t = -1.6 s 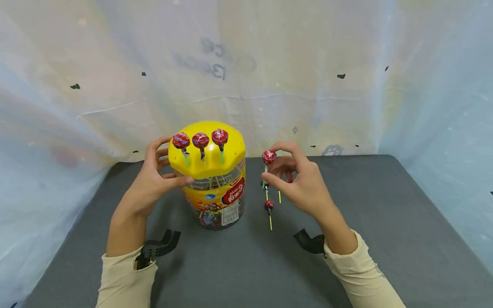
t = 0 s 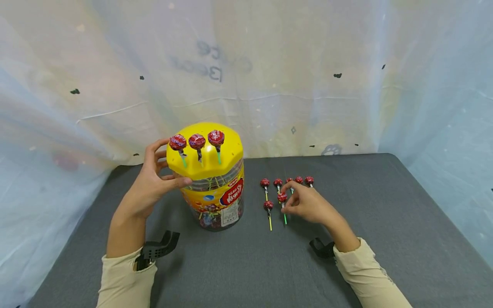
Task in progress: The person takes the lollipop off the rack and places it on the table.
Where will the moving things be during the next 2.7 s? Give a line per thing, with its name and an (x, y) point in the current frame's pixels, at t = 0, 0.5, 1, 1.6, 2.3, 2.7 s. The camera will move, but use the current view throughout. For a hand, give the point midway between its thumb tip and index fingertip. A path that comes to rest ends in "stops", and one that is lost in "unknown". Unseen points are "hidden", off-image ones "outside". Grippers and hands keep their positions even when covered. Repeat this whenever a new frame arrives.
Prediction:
red lollipop with green stick: (283, 204) (282, 211) (283, 212) (282, 216) stops
right hand: (279, 204) (278, 209) (279, 210) (279, 204) (242, 175) (234, 165)

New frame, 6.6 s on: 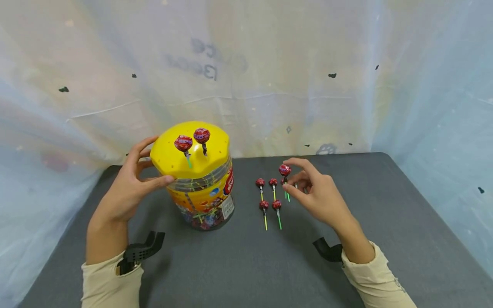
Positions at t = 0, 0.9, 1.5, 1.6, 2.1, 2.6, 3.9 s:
red lollipop with green stick: (286, 178) (294, 193) (295, 203) (295, 205) (293, 209) (293, 211) (290, 219)
right hand: (280, 177) (289, 193) (290, 201) (290, 202) (289, 208) (289, 209) (286, 211)

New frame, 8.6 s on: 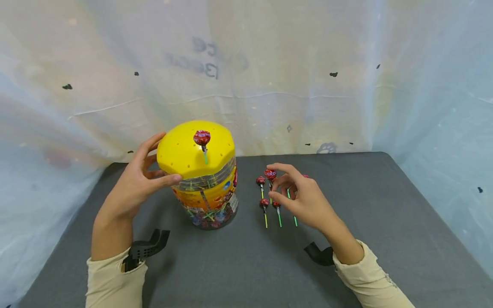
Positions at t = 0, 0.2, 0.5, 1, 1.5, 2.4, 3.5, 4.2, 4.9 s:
red lollipop with yellow stick: (271, 182) (283, 189) (295, 188) (303, 191) (305, 200) (304, 207) stops
right hand: (266, 182) (277, 189) (291, 189) (299, 192) (303, 198) (300, 205) (300, 206) (300, 206) (300, 199)

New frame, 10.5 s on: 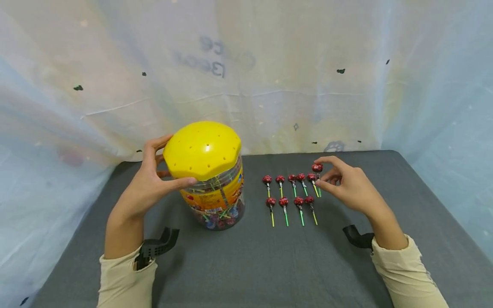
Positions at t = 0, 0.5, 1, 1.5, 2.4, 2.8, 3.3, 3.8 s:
lollipop jar with yellow perforated lid: (208, 175) (208, 175) (208, 176) (208, 176) (208, 176) (211, 170) (213, 163) (212, 163)
red lollipop with green stick: (318, 175) (326, 178) (325, 186) (325, 190) (322, 205) stops
left hand: (179, 157) (179, 156) (180, 157) (180, 157) (179, 156) (183, 151) (185, 144) (184, 144)
right hand: (313, 174) (321, 178) (321, 185) (320, 188) (316, 205) stops

